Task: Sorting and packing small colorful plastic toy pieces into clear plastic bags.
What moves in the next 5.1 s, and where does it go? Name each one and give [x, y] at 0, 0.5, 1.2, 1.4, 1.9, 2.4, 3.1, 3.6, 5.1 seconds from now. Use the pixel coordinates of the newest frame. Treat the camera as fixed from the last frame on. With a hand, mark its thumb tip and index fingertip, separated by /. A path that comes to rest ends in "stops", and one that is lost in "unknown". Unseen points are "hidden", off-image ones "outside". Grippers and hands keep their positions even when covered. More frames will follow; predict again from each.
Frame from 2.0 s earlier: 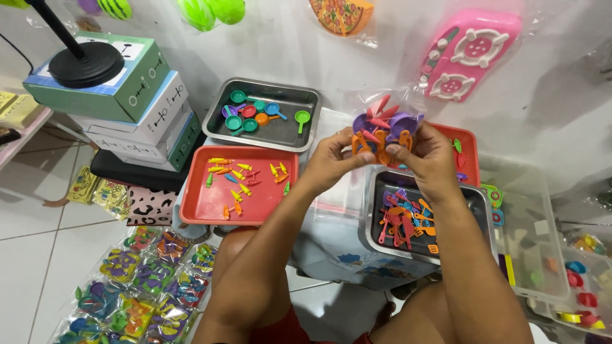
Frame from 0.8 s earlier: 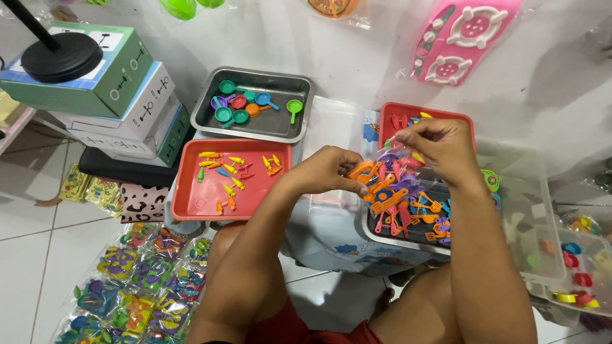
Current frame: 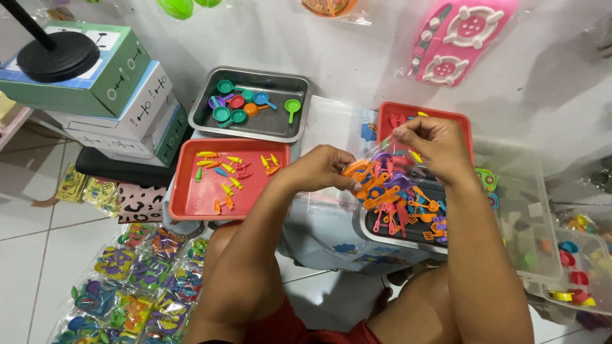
clear bag of orange and purple toy utensils: [380, 178] [380, 164] [379, 126] [367, 135] [350, 127] [345, 120] [373, 145] [376, 167] [376, 178]
left hand: [353, 188]/[354, 181] [358, 177]/[360, 167] [364, 161]/[351, 130] [358, 149]/[355, 114] [345, 128]/[338, 106] [354, 145]/[342, 117] [366, 170]/[365, 143] [364, 183]/[366, 165] [366, 193]/[364, 182]
right hand: [396, 132]/[397, 133] [404, 118]/[402, 123] [378, 153]/[388, 130] [370, 162]/[375, 135] [370, 146]/[373, 140] [365, 152]/[374, 145] [408, 119]/[409, 129] [389, 141]/[393, 137] [386, 129]/[382, 143]

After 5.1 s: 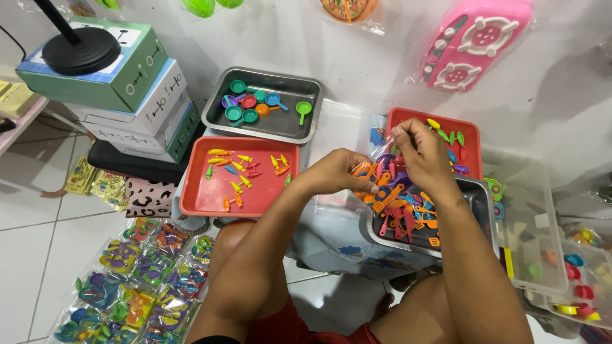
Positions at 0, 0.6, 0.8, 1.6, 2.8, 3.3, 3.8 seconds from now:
clear bag of orange and purple toy utensils: [384, 180] [382, 189] [381, 187] [382, 183] outside outside outside
left hand: [374, 194]/[372, 184] [368, 204]/[369, 191] [367, 202]/[367, 191] [375, 198]/[371, 191] outside outside outside
right hand: [396, 132]/[392, 146] [384, 156]/[385, 156] [385, 151]/[386, 148] [383, 147]/[391, 152] unknown

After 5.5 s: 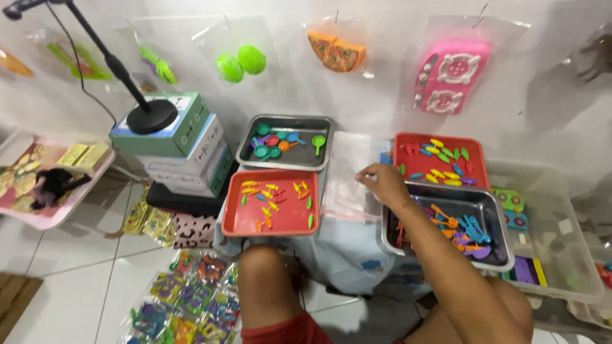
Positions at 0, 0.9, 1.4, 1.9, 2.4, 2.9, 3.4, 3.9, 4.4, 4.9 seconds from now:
empty clear plastic bag: [348, 182] [357, 172] [372, 176] [488, 145] [405, 170] [399, 184] [389, 174] [379, 165] [400, 130] [279, 112]
left hand: [354, 334]/[355, 336] [354, 175]/[353, 173] [351, 181]/[352, 176] [350, 233]/[357, 200] [393, 195]/[379, 147] [395, 190]/[381, 151] [365, 162]/[366, 159] [338, 155]/[367, 142] [363, 169]/[340, 127] [280, 128]/[284, 124]
right hand: [359, 178]/[361, 177] [371, 156]/[368, 150] [390, 166]/[388, 156] [473, 131]/[469, 131] [399, 163]/[404, 159] [391, 164]/[394, 158] [391, 162]/[389, 158] [360, 180]/[374, 150] [397, 155]/[392, 148] [355, 195]/[363, 179]

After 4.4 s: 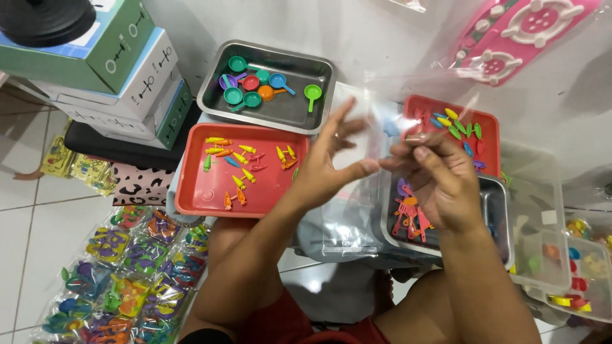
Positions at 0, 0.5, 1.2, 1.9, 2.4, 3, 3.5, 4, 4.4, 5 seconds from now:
empty clear plastic bag: [421, 110] [263, 62] [369, 167] [381, 164] [376, 164] [309, 83] [364, 152] [384, 157] [401, 157] [411, 147]
green toy stove: [502, 181] [502, 181] [502, 181] [502, 181] [502, 181] [502, 181] [502, 181] [502, 181] [492, 191] [484, 154]
left hand: [379, 168]/[350, 100] [264, 91]/[270, 86] [361, 174]/[359, 173] [369, 162]/[374, 155] [368, 160]/[370, 152] [298, 110]/[311, 97] [358, 166]/[362, 165] [374, 157]/[373, 161] [396, 160]/[397, 163] [397, 142]/[405, 142]
right hand: [422, 150]/[417, 139] [347, 180]/[357, 160] [406, 177]/[393, 136] [388, 180]/[389, 158] [379, 183]/[382, 163] [366, 212]/[358, 193] [560, 211]/[562, 202] [457, 227]/[465, 211] [486, 204]/[493, 193] [492, 164]/[517, 139]

